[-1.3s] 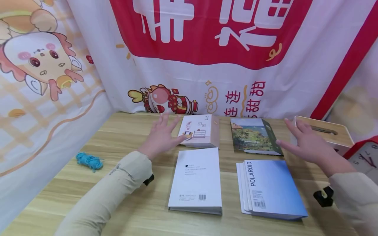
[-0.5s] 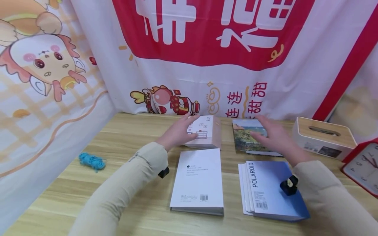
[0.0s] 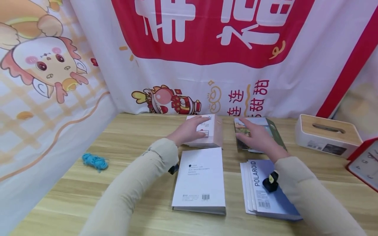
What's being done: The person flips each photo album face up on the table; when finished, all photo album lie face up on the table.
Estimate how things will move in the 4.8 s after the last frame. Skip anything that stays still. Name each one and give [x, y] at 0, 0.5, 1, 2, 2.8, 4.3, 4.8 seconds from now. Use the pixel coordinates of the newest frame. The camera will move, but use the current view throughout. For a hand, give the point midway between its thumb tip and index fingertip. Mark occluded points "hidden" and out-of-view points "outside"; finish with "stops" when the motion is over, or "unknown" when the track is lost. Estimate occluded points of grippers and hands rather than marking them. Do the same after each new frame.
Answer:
pink and white illustrated photo album: [202, 130] [202, 130] [202, 130] [203, 129] [204, 127] [217, 119] [214, 121]
left hand: [205, 126] [213, 131] [215, 136] [216, 142] [215, 138] [210, 120] [207, 124]
right hand: [234, 125] [223, 131] [219, 139] [216, 140] [216, 136] [218, 117] [216, 122]

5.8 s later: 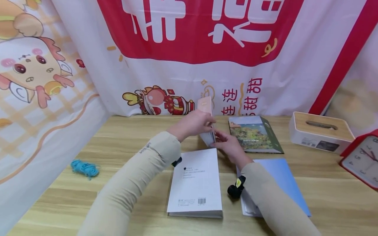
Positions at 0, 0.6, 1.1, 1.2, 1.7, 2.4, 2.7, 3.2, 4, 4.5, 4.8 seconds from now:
pink and white illustrated photo album: [207, 121] [205, 123] [206, 124] [206, 125] [204, 126] [204, 128] [205, 129] [203, 129] stops
left hand: [212, 127] [207, 126] [202, 124] [200, 124] [191, 130] [187, 137] [187, 138] [185, 139] [191, 128] [218, 125] [231, 128]
right hand: [209, 136] [210, 135] [211, 134] [211, 134] [208, 136] [205, 140] [205, 142] [205, 142] [231, 127] [250, 123] [261, 124]

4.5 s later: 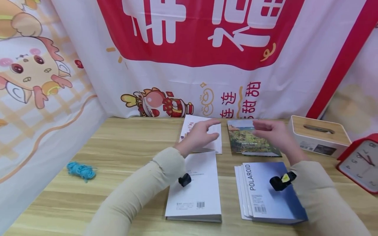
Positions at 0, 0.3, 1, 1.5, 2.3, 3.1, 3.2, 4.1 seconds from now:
green landscape painting photo album: [253, 138] [253, 138] [253, 138] [253, 138] [253, 136] [253, 136] [253, 135] [257, 131]
left hand: [217, 127] [230, 130] [259, 133] [266, 141] [266, 147] [265, 149] [264, 147] [264, 138]
right hand: [249, 126] [260, 127] [280, 140] [277, 149] [274, 149] [273, 148] [273, 147] [276, 137]

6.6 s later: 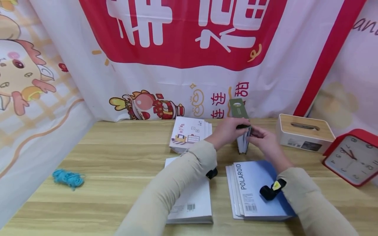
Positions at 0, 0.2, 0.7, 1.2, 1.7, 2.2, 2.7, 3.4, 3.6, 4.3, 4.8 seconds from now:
green landscape painting photo album: [242, 125] [240, 125] [234, 126] [233, 129] [240, 130] [242, 131] [244, 133] [245, 134] [245, 134] [239, 137] [239, 137]
left hand: [246, 127] [246, 126] [236, 129] [234, 131] [237, 130] [234, 133] [234, 141] [234, 145] [233, 145] [232, 135] [216, 133]
right hand: [244, 131] [240, 135] [237, 138] [242, 137] [250, 134] [251, 136] [250, 143] [249, 148] [248, 147] [246, 141] [237, 143]

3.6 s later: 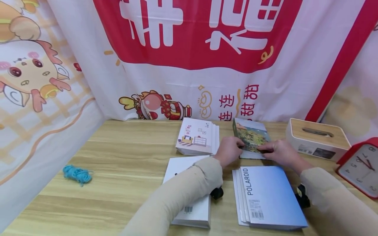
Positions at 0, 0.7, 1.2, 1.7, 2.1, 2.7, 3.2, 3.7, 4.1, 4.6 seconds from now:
white photo album with small text: [187, 190] [187, 190] [187, 190] [187, 190] [187, 190] [187, 190] [182, 190] [183, 188] [184, 185] [185, 181]
left hand: [240, 148] [240, 138] [224, 136] [202, 174] [200, 196] [201, 204] [200, 211] [203, 209] [205, 205] [201, 198]
right hand: [256, 151] [254, 145] [244, 146] [225, 166] [212, 187] [203, 202] [202, 203] [205, 201] [207, 198] [206, 192]

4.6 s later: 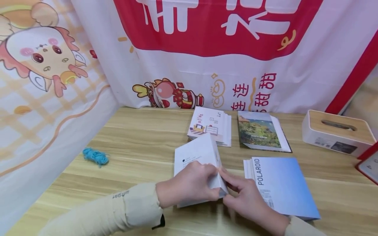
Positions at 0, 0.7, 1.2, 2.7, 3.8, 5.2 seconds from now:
white photo album with small text: [200, 168] [212, 163] [216, 161] [213, 160] [201, 160] [200, 168]
left hand: [213, 186] [217, 177] [207, 176] [214, 175] [205, 173] [177, 184]
right hand: [218, 181] [225, 175] [220, 175] [214, 173] [215, 183] [205, 195]

